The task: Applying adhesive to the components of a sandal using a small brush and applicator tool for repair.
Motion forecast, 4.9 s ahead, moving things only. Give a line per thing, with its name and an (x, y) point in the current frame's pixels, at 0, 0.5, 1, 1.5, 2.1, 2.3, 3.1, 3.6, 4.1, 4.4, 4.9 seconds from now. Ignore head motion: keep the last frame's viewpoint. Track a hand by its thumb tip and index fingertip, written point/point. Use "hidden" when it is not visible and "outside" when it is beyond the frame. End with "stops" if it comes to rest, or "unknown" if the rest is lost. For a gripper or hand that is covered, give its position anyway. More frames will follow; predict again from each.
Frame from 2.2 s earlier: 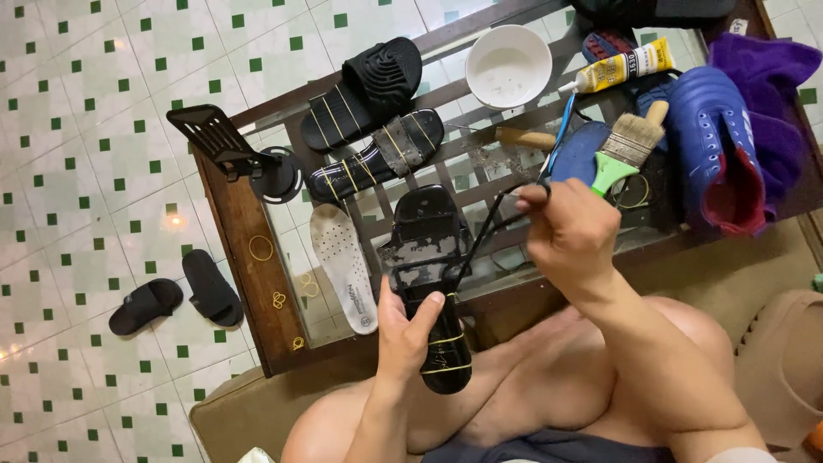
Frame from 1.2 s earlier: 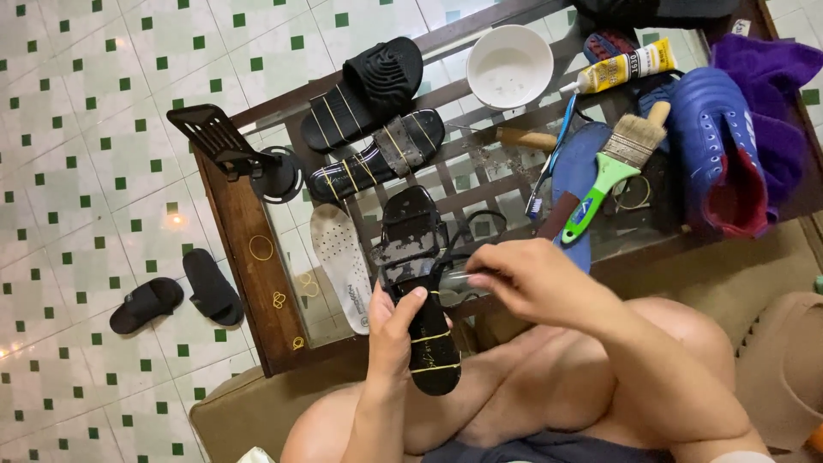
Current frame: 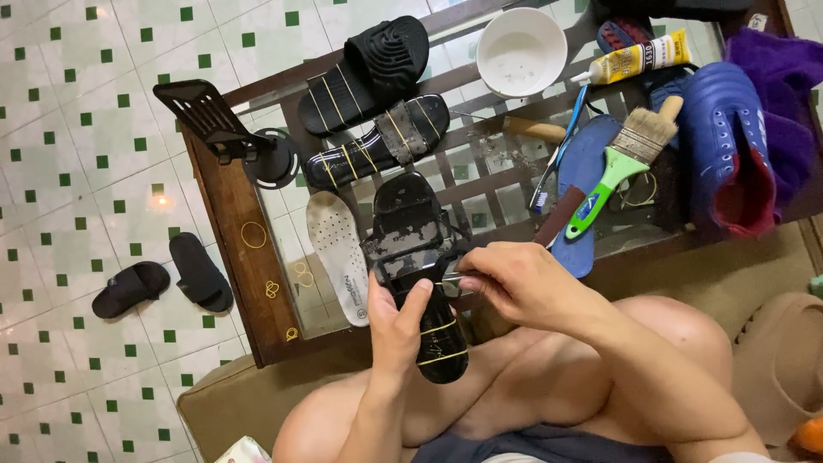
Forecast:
metal tweezers: (453, 278) (454, 274) (499, 223) (564, 162) (561, 206) (537, 222) (456, 275) (455, 269) (458, 267) (457, 272) (466, 275)
black shoelace: (457, 252) (458, 250) (471, 241) (499, 224) (500, 229) (493, 233) (485, 235) stops
left hand: (424, 287)/(406, 260) (426, 287)/(408, 259) (442, 291)/(422, 262) (438, 293)/(424, 265) (432, 292)/(418, 265) (429, 289)/(412, 261) (429, 288)/(408, 254) (424, 288)/(408, 253) (424, 286)/(411, 257) stops
right hand: (465, 278)/(467, 276) (462, 270)/(469, 278) (503, 221)/(501, 224) (567, 157)/(566, 166) (582, 218)/(583, 203) (566, 234)/(557, 214) (470, 279)/(471, 274) (467, 272)/(476, 277) (471, 268)/(478, 275) (473, 276)/(477, 276) (484, 278)/(491, 278)

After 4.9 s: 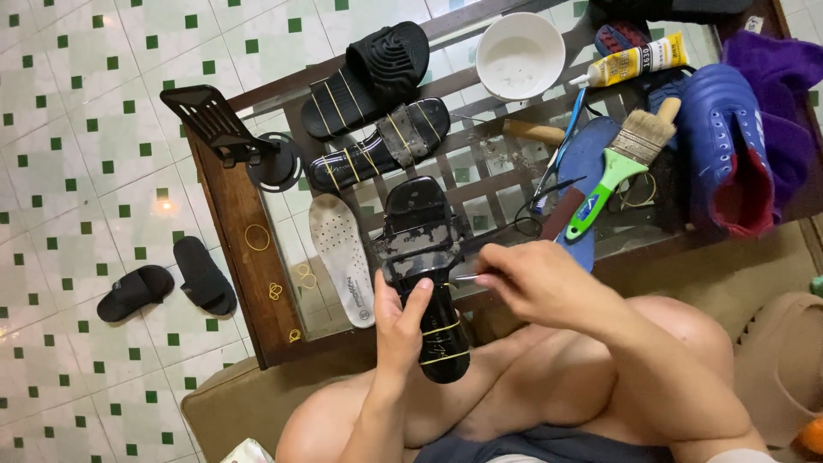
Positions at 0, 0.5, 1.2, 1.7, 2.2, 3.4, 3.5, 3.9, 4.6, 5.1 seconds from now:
black sandal with worn grey strap and rubber bands: (426, 275) (425, 276) (422, 275) (416, 271) (415, 270) (405, 268) stops
metal tweezers: (467, 277) (452, 284) (472, 247) (482, 209) (482, 222) (484, 209) (483, 203) (476, 212) (454, 272) (449, 265)
black shoelace: (486, 237) (484, 237) (475, 238) (479, 238) (475, 241) (472, 239) (472, 238) (467, 240) (472, 234) (473, 236)
left hand: (426, 286)/(415, 260) (437, 286)/(422, 257) (423, 286)/(411, 255) (416, 285)/(402, 255) (417, 283)/(403, 256) (409, 282)/(394, 257) (408, 283)/(391, 257) (405, 282)/(390, 257) (418, 280)/(400, 254) (411, 284)/(395, 258)
right hand: (485, 280)/(491, 279) (452, 281)/(469, 279) (488, 251)/(494, 255) (501, 217)/(477, 206) (493, 229)/(490, 221) (483, 206)/(480, 209) (491, 201)/(491, 206) (482, 212)/(482, 220) (470, 271)/(490, 283) (467, 269)/(484, 276)

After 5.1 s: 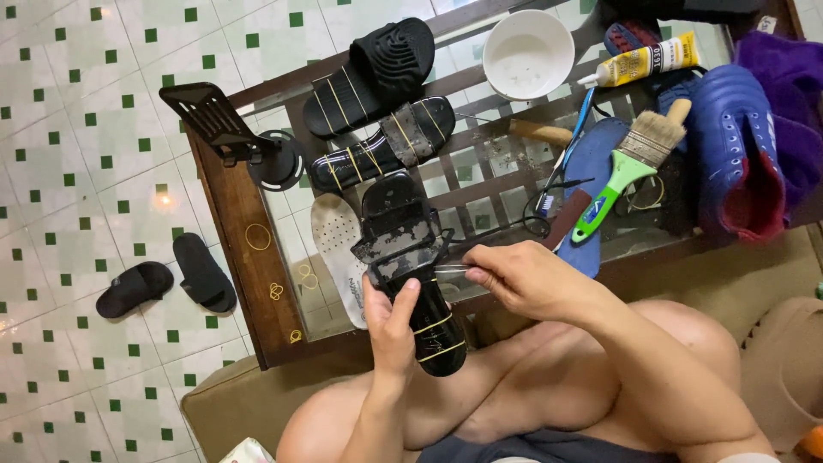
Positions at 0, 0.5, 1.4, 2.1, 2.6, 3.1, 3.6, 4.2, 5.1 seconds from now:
metal tweezers: (451, 268) (448, 267) (456, 267) (455, 295) (455, 295) (455, 296) (479, 283) (456, 283) (454, 284)
left hand: (413, 286)/(397, 259) (425, 286)/(406, 258) (420, 289)/(401, 260) (423, 288)/(404, 265) (413, 292)/(395, 262) (429, 296)/(398, 263) (434, 301)/(404, 262) stops
right hand: (469, 272)/(487, 278) (465, 269)/(483, 277) (470, 266)/(487, 277) (467, 287)/(488, 293) (484, 298)/(485, 291) (478, 294)/(487, 288) (504, 289)/(507, 281) (478, 283)/(479, 275) (487, 281)/(469, 268)

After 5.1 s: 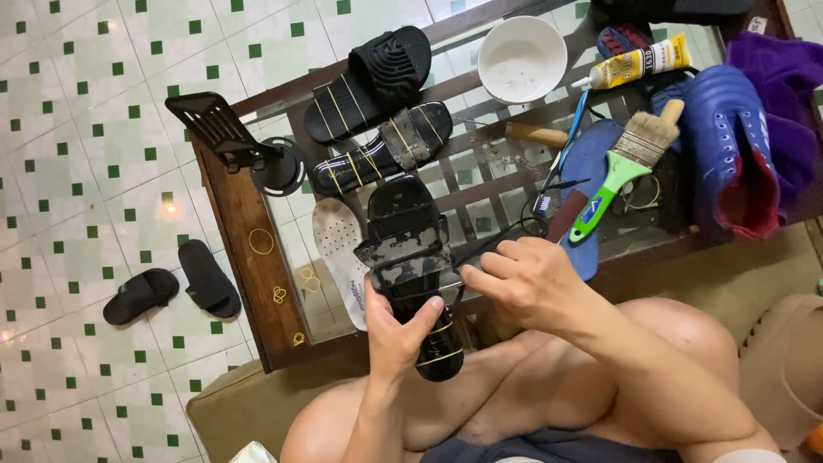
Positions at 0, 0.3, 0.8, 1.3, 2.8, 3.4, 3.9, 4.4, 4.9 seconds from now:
metal tweezers: (453, 286) (451, 287) (450, 288) (456, 289) (473, 296) (469, 288) (463, 291) stops
right hand: (485, 282)/(467, 269) (475, 277)/(465, 269) (470, 275)/(470, 274) (486, 280)/(474, 275) (492, 302)/(471, 283) (490, 290)/(495, 280) (491, 298)/(496, 286) (492, 307)/(484, 284) (490, 306)/(486, 289)

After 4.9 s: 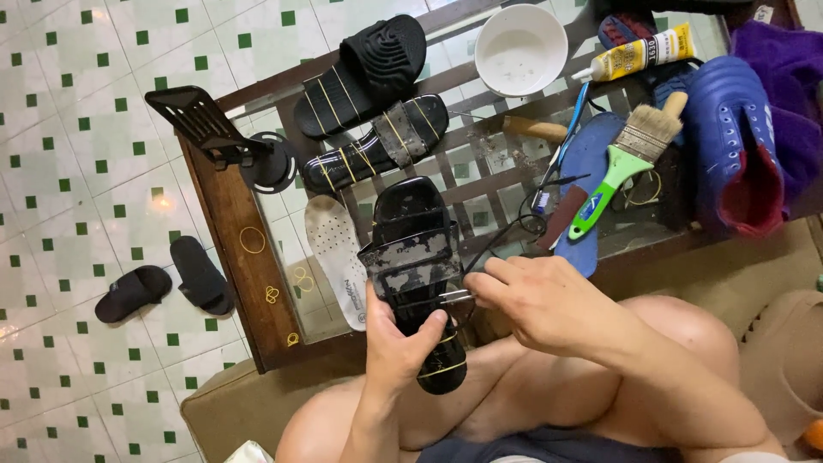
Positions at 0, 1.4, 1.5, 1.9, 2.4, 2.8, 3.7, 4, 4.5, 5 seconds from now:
black sandal with worn grey strap and rubber bands: (420, 283) (410, 280) (411, 280) (392, 279) (414, 280) stops
metal tweezers: (457, 296) (451, 297) (451, 297) (469, 313) (461, 298) (459, 293) (453, 294) (452, 296) (453, 304) (452, 294)
left hand: (437, 317)/(408, 268) (431, 309)/(395, 272) (432, 310)/(394, 273) (412, 301)/(378, 275) (438, 308)/(400, 276) (437, 308)/(403, 276) (440, 311)/(401, 268) (429, 307)/(403, 273) (435, 300)/(399, 274) (419, 314)/(396, 269)
right hand: (488, 309)/(483, 291) (487, 295)/(472, 289) (487, 296)/(472, 288) (507, 297)/(500, 300) (488, 301)/(488, 291) (488, 300)/(484, 286) (487, 298)/(479, 295) (494, 303)/(480, 296) (485, 295)/(479, 292) (481, 292)/(474, 285)

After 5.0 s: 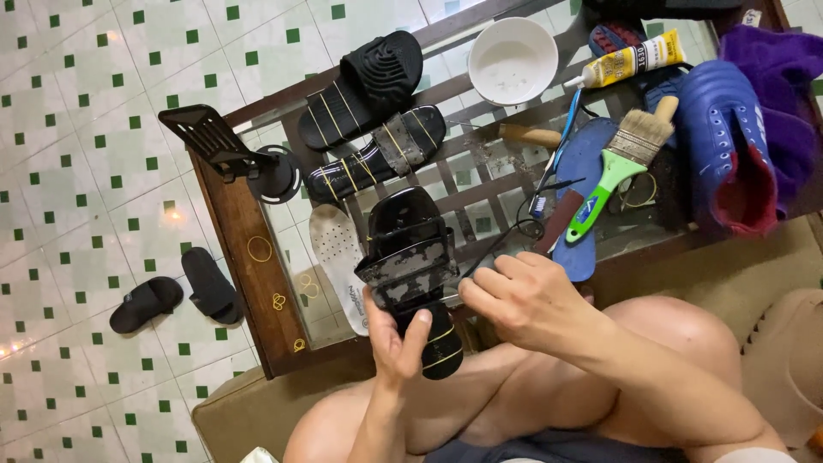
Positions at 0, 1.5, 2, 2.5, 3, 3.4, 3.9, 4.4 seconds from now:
metal tweezers: (451, 297) (452, 287) (456, 279) (452, 291) (452, 287) stops
left hand: (420, 318)/(397, 274) (429, 300)/(408, 271) (430, 306)/(411, 277) (429, 306)/(408, 273) (424, 305)/(408, 272) stops

